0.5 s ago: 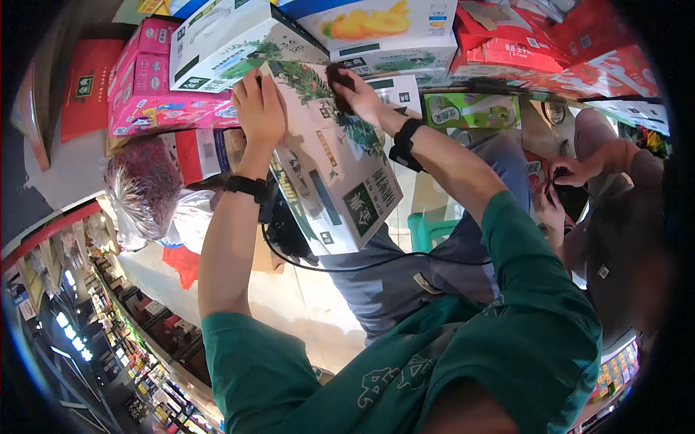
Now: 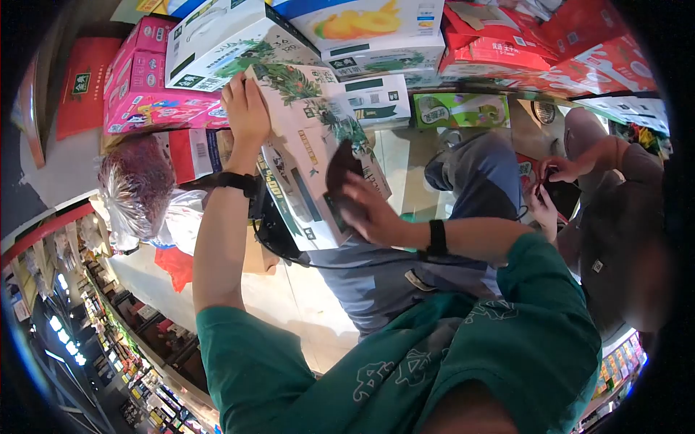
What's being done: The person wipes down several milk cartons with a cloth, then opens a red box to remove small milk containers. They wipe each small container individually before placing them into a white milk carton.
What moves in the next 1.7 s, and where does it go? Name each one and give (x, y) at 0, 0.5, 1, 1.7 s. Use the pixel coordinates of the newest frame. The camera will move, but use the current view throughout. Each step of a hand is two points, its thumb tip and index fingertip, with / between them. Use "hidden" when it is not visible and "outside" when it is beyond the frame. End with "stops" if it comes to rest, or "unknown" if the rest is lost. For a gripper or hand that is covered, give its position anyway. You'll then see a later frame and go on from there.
dark brown cloth: (343, 179) (284, 96) (334, 80) (386, 178)
right hand: (343, 214)/(341, 189) (281, 118)/(282, 93) (324, 75)/(328, 70) (378, 165)/(379, 165)

